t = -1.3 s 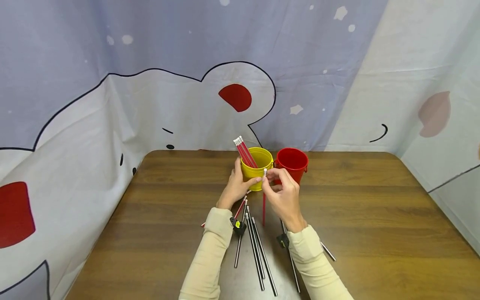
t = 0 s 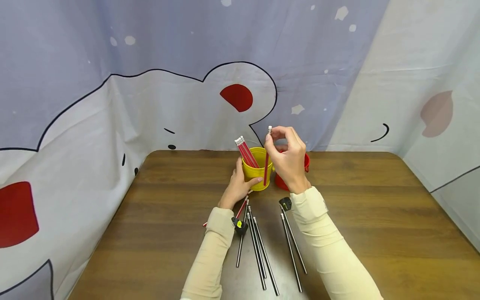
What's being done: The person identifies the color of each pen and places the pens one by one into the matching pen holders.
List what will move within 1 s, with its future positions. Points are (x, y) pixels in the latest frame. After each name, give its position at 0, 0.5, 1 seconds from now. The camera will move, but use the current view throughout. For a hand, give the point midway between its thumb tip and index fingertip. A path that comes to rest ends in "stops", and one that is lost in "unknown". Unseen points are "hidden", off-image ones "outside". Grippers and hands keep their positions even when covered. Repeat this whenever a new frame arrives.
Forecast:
red pencil with white eraser: (267, 157) (266, 140) (264, 144)
right hand: (269, 135) (269, 116) (267, 120)

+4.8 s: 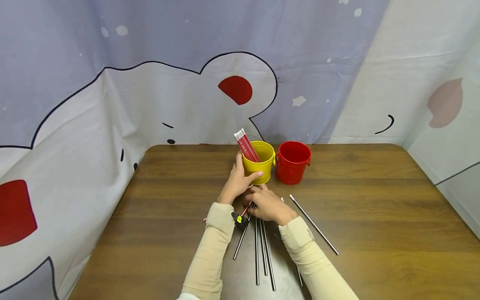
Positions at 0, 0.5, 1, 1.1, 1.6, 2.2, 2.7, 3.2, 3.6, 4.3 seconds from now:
red pencil with white eraser: (243, 214) (246, 217) (247, 219) (246, 219) (249, 217) (252, 207) (256, 202) (260, 192) (265, 188) (267, 179)
right hand: (248, 208) (253, 212) (253, 212) (253, 213) (259, 210) (263, 203) (263, 197) (265, 182) (266, 179) (265, 168)

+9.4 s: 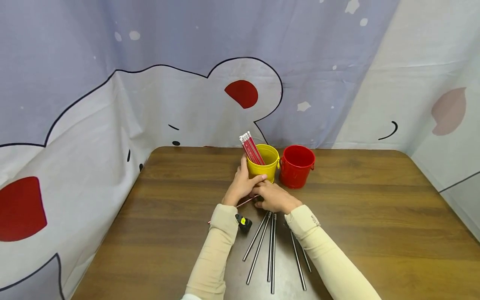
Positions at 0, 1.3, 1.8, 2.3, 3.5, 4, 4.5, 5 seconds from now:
red pencil with white eraser: (240, 205) (249, 204) (262, 198) (272, 194) (281, 181) (279, 167) (278, 148) (273, 139)
right hand: (253, 201) (270, 202) (281, 193) (283, 181) (283, 163) (280, 146) (277, 127) (272, 116)

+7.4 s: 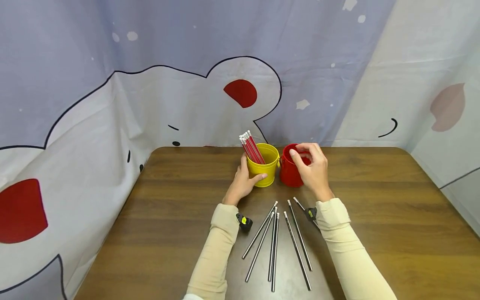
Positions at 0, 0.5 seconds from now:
right hand: (292, 150) (311, 152)

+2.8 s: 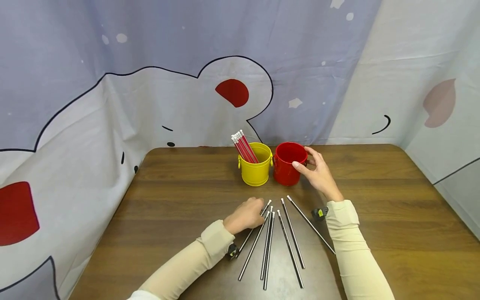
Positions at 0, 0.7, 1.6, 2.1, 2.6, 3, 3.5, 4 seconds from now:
black pencil with white eraser: (253, 228) (252, 231) (258, 197) (258, 191) (260, 182) (266, 171) (272, 152) (282, 133)
left hand: (259, 214) (259, 217) (258, 184) (257, 181) (260, 172) (265, 161) (271, 141) (282, 122)

